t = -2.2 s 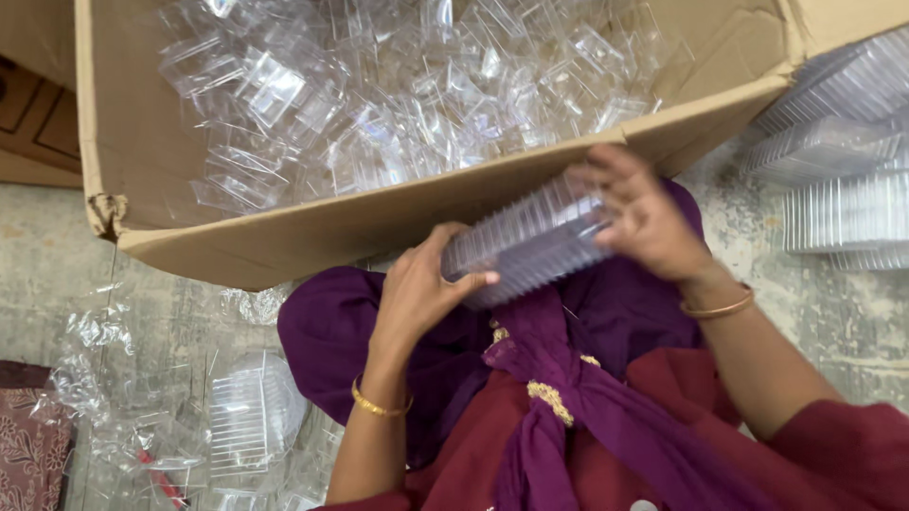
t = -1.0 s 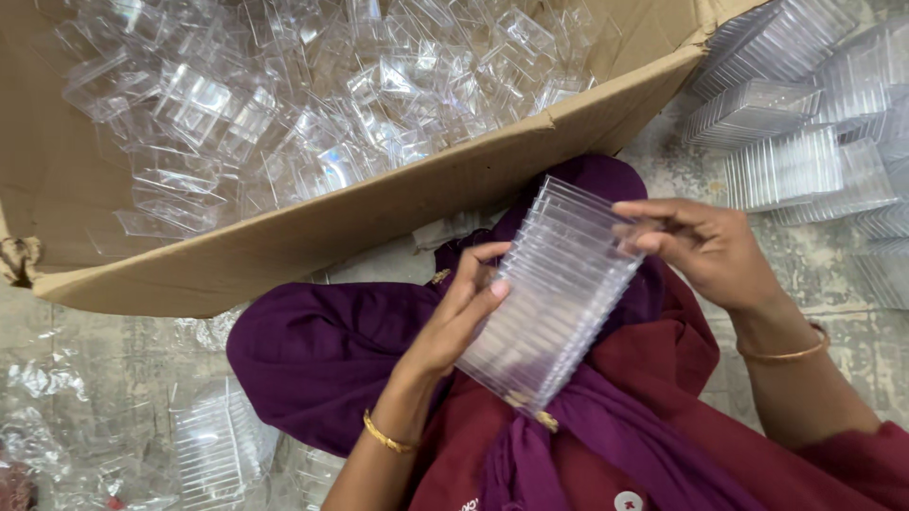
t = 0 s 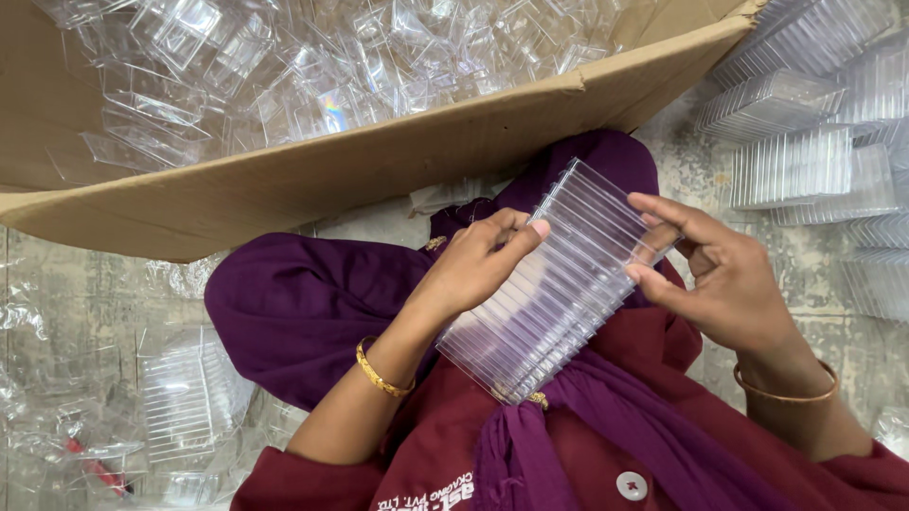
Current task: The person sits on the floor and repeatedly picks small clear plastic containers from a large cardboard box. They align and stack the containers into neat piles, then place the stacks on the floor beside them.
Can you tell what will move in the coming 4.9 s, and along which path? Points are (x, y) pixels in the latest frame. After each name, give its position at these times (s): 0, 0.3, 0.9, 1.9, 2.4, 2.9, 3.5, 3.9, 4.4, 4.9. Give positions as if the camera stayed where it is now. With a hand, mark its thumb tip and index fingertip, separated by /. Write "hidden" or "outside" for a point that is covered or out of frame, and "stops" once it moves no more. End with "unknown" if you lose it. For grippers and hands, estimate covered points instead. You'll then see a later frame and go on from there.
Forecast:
stack of clear plastic containers: (557, 281) (555, 280) (570, 272) (572, 266) (559, 274) (554, 284) (541, 301) (540, 288) (724, 232) (733, 174)
stack of clear plastic containers: hidden hidden hidden hidden hidden hidden hidden hidden (448, 378) (416, 186)
left hand: (542, 227)/(527, 234) (539, 228)/(520, 235) (514, 260)/(530, 218) (514, 278)/(521, 208) (507, 286)/(529, 201) (498, 299)/(537, 210) (503, 295)/(541, 212) (504, 282)/(522, 190) (429, 394)/(458, 356) (402, 215)/(341, 111)
right hand: (632, 275)/(634, 198) (634, 271)/(637, 197) (663, 240)/(679, 178) (663, 235)/(670, 178) (646, 245)/(645, 189) (646, 260)/(650, 199) (614, 298)/(624, 227) (550, 319)/(534, 306) (696, 245)/(765, 229) (793, 139)/(792, 123)

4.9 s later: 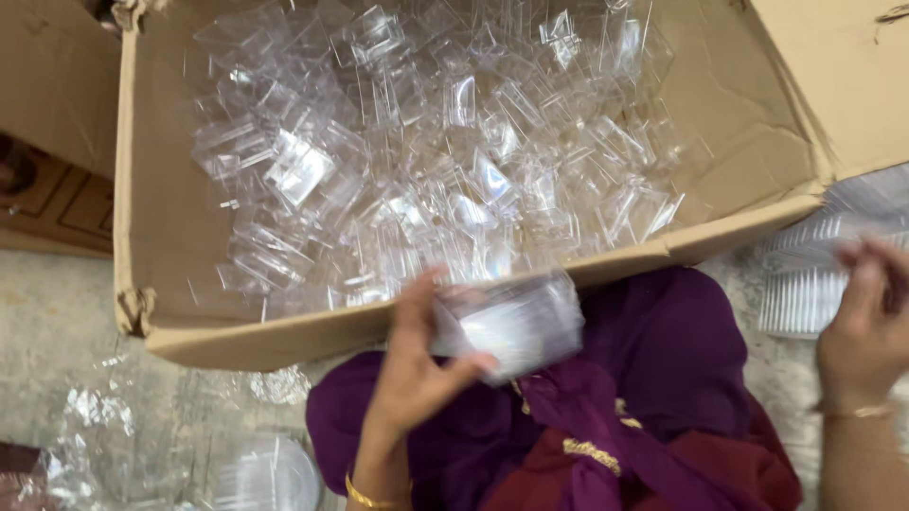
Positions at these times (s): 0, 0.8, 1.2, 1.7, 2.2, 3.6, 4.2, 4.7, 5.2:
stack of clear plastic containers: (508, 326) (477, 234) (470, 232) (464, 229) (429, 230) (337, 209) (384, 220) (403, 241) (543, 334)
small clear plastic container: hidden hidden hidden hidden hidden (491, 258) (526, 243) (537, 67) hidden
left hand: (497, 355)/(442, 258) (443, 178)/(429, 151) (452, 186)/(439, 162) (431, 177)/(435, 178) (362, 183)/(359, 138) (255, 202)/(268, 176) (309, 193)/(323, 162) (346, 199)/(358, 169) (496, 280)/(484, 244)
right hand: (862, 274)/(857, 259) (511, 178)/(491, 179) (509, 195)/(513, 200) (610, 28)/(616, 84) (480, 187)/(448, 182) (471, 240)/(450, 209) (528, 181)/(500, 199) (584, 74)/(569, 112) (623, 307)/(577, 265)

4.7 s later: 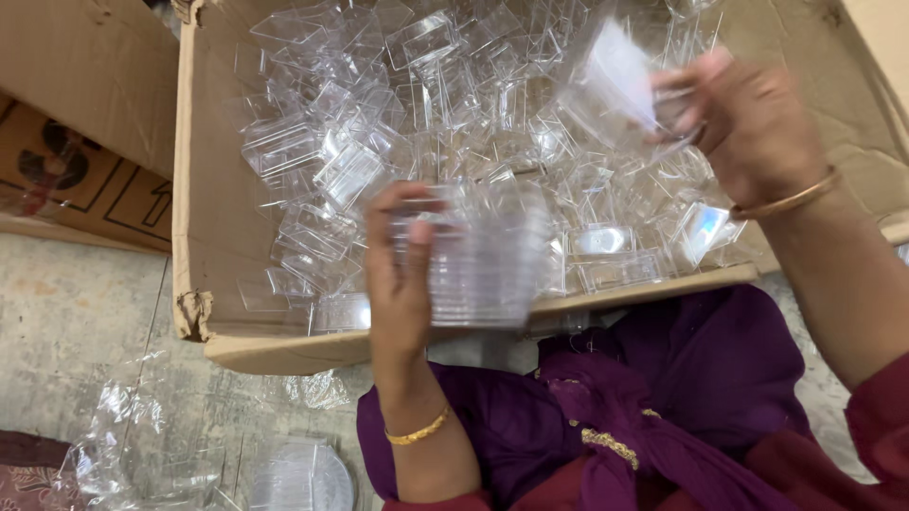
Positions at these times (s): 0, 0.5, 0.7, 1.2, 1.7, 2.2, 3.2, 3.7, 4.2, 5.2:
stack of clear plastic containers: (476, 255) (613, 356) (646, 326) (696, 249) (686, 219) (679, 246) (724, 236) (696, 204) (691, 253) (613, 376)
left hand: (426, 213)/(428, 179) (568, 299)/(546, 259) (613, 318)/(584, 259) (428, 209)/(402, 158) (564, 266)/(493, 200) (611, 312)/(546, 257) (326, 214)/(311, 205) (540, 248)/(546, 202) (548, 269)/(565, 262) (539, 366)/(541, 269)
right hand: (677, 92)/(650, 128) (707, 334)/(653, 287) (645, 373)/(656, 255) (716, 299)/(733, 251) (735, 272)/(700, 207) (712, 284)/(714, 240) (724, 304)/(746, 257) (692, 286)/(692, 241) (706, 313)/(691, 264) (692, 191)/(678, 149)

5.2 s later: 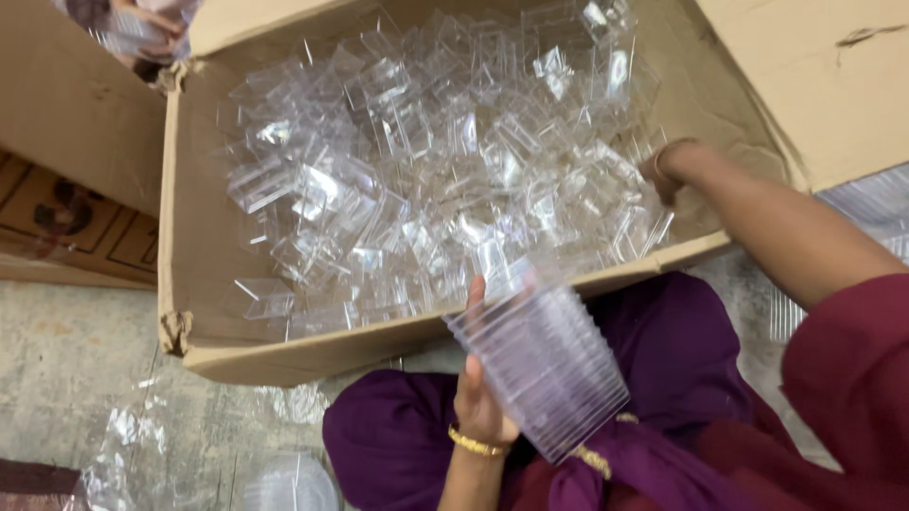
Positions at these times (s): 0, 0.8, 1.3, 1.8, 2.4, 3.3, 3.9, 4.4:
stack of clear plastic containers: (547, 366) (613, 417) (573, 405) (561, 394) (555, 376) (624, 252) (623, 341) (602, 312)
small clear plastic container: hidden hidden hidden (594, 152) (617, 118) hidden hidden hidden
left hand: (472, 359)/(485, 276) (587, 405)/(543, 311) (536, 397)/(516, 349) (508, 366)/(497, 322) (494, 331)/(494, 283) (569, 261)/(510, 198) (572, 363)/(562, 295) (568, 341)/(520, 287)
right hand: (649, 197)/(634, 160) (577, 329)/(520, 273) (614, 231)/(590, 181) (599, 169)/(600, 155) (654, 96)/(659, 84) (645, 358)/(679, 281) (679, 379)/(676, 292) (609, 415)/(625, 319)

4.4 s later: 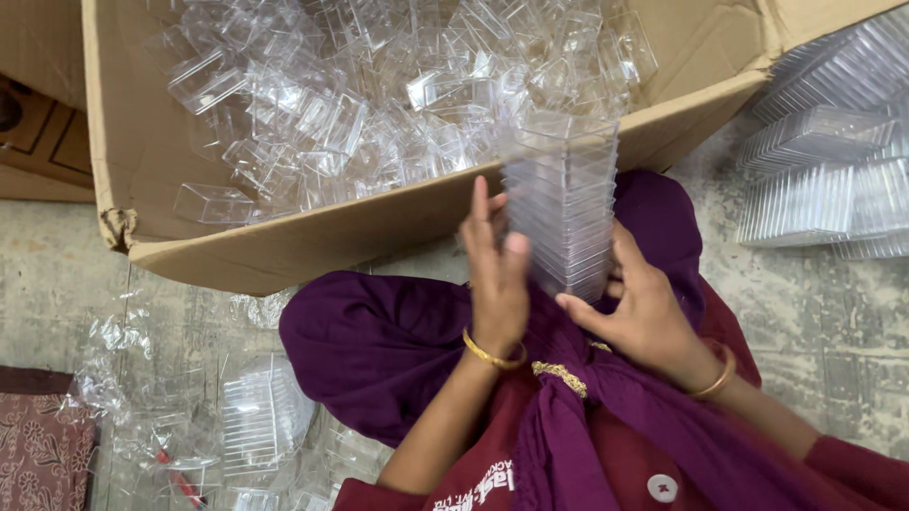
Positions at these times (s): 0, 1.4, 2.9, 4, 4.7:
stack of clear plastic containers: (562, 210) (561, 296) (582, 290) (797, 266) hidden
stack of clear plastic containers: hidden hidden hidden (569, 320) (382, 172)
left hand: (522, 236)/(480, 185) (535, 257)/(535, 261) (515, 312)/(547, 267) (542, 272)/(558, 243) (352, 166)/(333, 127)
right hand: (563, 311)/(586, 218) (625, 316)/(614, 238) (660, 295)/(657, 231) (765, 281)/(831, 269) (561, 89)/(556, 54)

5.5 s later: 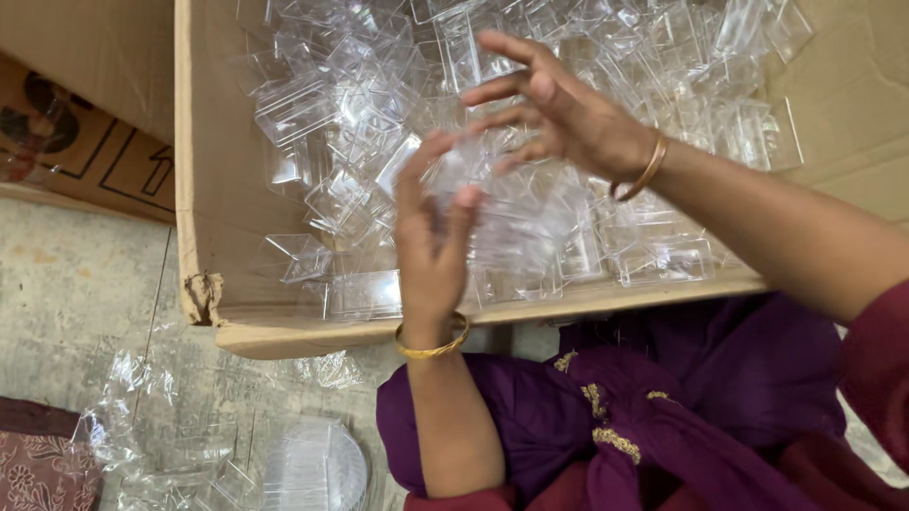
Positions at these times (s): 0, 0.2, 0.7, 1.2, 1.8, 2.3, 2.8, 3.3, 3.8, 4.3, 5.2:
stack of clear plastic containers: (504, 220) (438, 234) (477, 220) (425, 220) (476, 241) (436, 227) (505, 263) (403, 235) (575, 190) (565, 191) (437, 175)
left hand: (466, 190)/(423, 148) (385, 193)/(358, 178) (526, 225)/(487, 152) (376, 204)/(358, 175) (430, 207)/(404, 148) (362, 212)/(364, 187) (470, 218)/(453, 157) (307, 251)/(329, 219) (571, 148)/(520, 76) (507, 149)/(498, 103) (338, 195)/(329, 133)
right hand: (533, 115)/(498, 73) (561, 193)/(554, 189) (531, 187)/(512, 179) (548, 256)/(522, 247) (508, 184)/(489, 180) (537, 137)/(541, 117) (507, 218)/(523, 238) (524, 282)/(494, 240) (671, 125)/(652, 123) (676, 68)/(660, 91) (582, 117)/(571, 116)

